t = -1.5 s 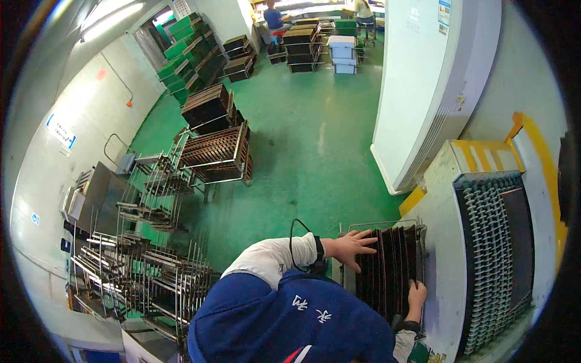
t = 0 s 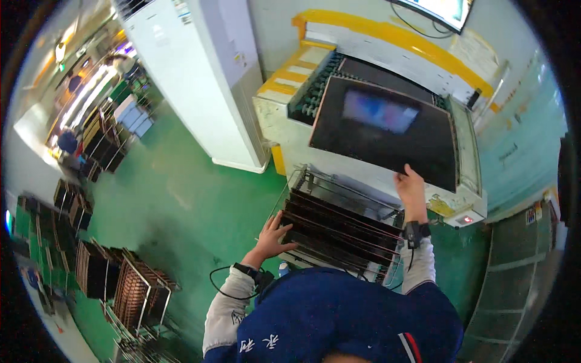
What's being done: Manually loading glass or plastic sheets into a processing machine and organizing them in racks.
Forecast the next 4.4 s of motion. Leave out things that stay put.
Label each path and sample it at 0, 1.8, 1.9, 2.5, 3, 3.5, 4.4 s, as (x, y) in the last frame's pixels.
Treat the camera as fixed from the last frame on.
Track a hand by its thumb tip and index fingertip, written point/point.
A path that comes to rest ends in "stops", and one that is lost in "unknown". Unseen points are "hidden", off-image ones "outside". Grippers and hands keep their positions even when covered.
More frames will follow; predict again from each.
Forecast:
black glossy rectangular sheet: (386, 129) (373, 104) stops
black glossy rectangular sheet: hidden hidden hidden (329, 203) (326, 211) (339, 200) (367, 154)
right hand: (407, 166)/(404, 164) (361, 174)/(362, 166) (357, 185)/(361, 179) (349, 200)/(355, 199) (354, 208)/(359, 207) (390, 179)/(396, 171) (398, 175)/(391, 173)

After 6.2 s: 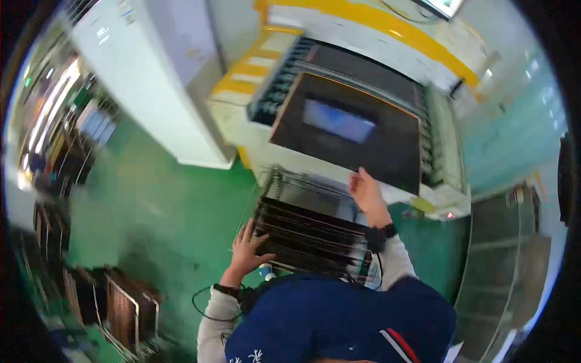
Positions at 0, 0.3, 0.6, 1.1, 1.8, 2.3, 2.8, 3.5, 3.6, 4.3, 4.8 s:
black glossy rectangular sheet: (352, 130) (402, 133) (333, 175) stops
left hand: (273, 256)/(269, 235) (274, 256)/(271, 236) (276, 255)/(272, 234) (278, 253)/(273, 232) (278, 254)/(273, 233) (265, 262)/(262, 235) (145, 281)/(130, 265) (226, 341)/(225, 331) (228, 339)/(221, 333) (88, 210)/(102, 198) (269, 208)/(275, 208)
right hand: (363, 172)/(354, 175) (371, 171)/(357, 175) (326, 207)/(327, 208) (326, 204)/(332, 206) (329, 201)/(336, 199) (329, 201)/(336, 198) (328, 204)/(336, 200) (330, 205)/(338, 201) (329, 204)/(336, 201) (328, 209)/(334, 205) (323, 216)/(331, 214)

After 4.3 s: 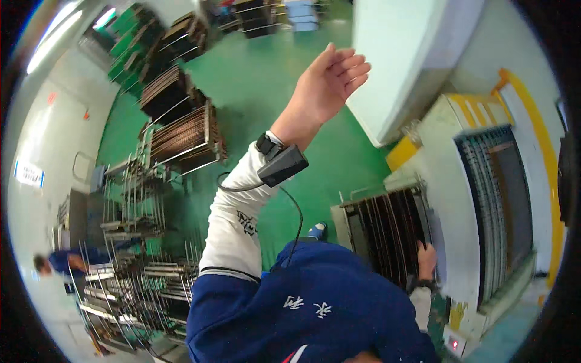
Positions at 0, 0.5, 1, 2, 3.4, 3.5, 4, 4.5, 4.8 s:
black glossy rectangular sheet: (418, 231) (420, 233) (425, 240) (503, 220) (511, 205) stops
left hand: (328, 50)/(354, 58) (404, 197)/(406, 202) (395, 231)/(406, 216) (393, 231)/(404, 212) (390, 221)/(398, 200) (386, 214)/(390, 193) (387, 214)/(389, 192) (389, 217)/(392, 194) (390, 221)/(395, 195)
right hand: (420, 243)/(423, 245) (416, 243)/(418, 248) (412, 246)/(416, 247) (479, 255)/(477, 251) (413, 248)/(413, 250) (412, 249)/(412, 252) (414, 246)/(412, 251) (417, 246)/(415, 251) (419, 247)/(417, 254)

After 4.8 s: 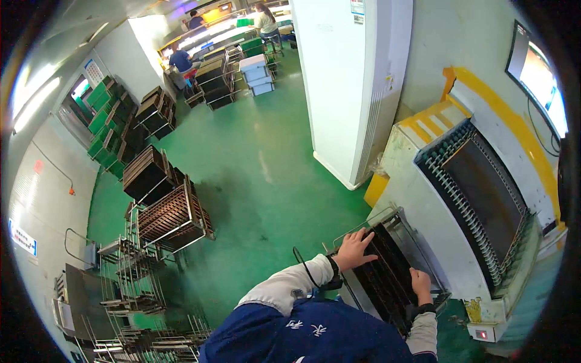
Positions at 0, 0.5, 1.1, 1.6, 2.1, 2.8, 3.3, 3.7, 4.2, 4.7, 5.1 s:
black glossy rectangular sheet: (403, 263) (405, 265) (409, 265) (409, 263) (477, 234) (460, 222) (465, 219) (468, 213) (473, 214) (495, 188) (495, 188)
right hand: (413, 269)/(413, 275) (412, 271)/(414, 279) (413, 273)/(417, 280) (415, 272)/(419, 278) (503, 272)/(504, 266) (458, 261)/(456, 259) (455, 251)/(448, 251) (462, 244)/(456, 243) (468, 241)/(460, 241) (407, 272)/(410, 275) (410, 274)/(413, 279)

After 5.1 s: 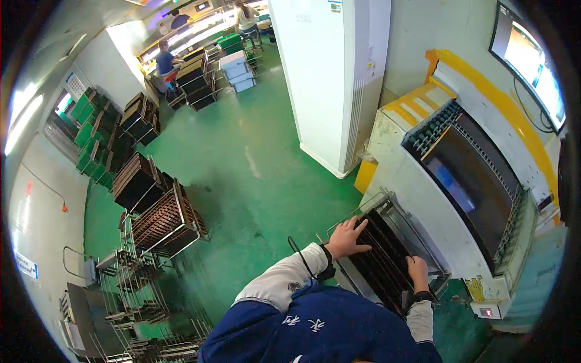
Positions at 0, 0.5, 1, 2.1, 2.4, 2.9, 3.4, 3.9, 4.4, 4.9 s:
black glossy rectangular sheet: (399, 251) (397, 255) (415, 243) (456, 219) (460, 221) (467, 219) (472, 216) (475, 213) (476, 208) (479, 203)
right hand: (408, 257)/(411, 263) (406, 263)/(411, 266) (451, 255)/(456, 255) (437, 257)/(431, 258) (432, 254)/(423, 255) (435, 246)/(426, 248) (443, 242)/(434, 243) (447, 235)/(438, 237) (449, 230)/(442, 231) (452, 225)/(445, 226)

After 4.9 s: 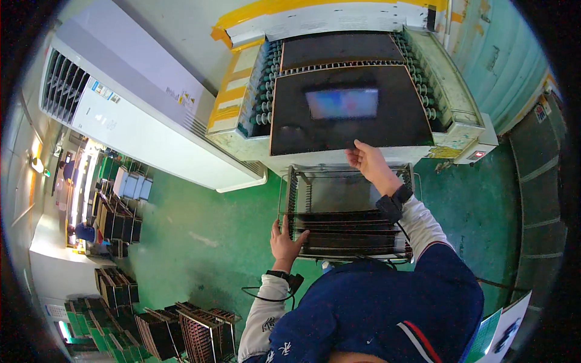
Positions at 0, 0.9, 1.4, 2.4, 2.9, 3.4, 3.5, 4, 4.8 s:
black glossy rectangular sheet: (349, 107) (343, 63) stops
black glossy rectangular sheet: hidden (341, 216) (341, 211) (331, 191) (345, 134) (355, 152) (354, 152) (356, 145) (356, 129)
right hand: (356, 141)/(352, 146) (346, 213)/(354, 211) (352, 209)/(359, 207) (370, 182)/(380, 180) (397, 171)/(397, 168) (379, 189)/(376, 193) (373, 191)/(369, 197) (367, 184)/(359, 195) (365, 164)/(357, 176)

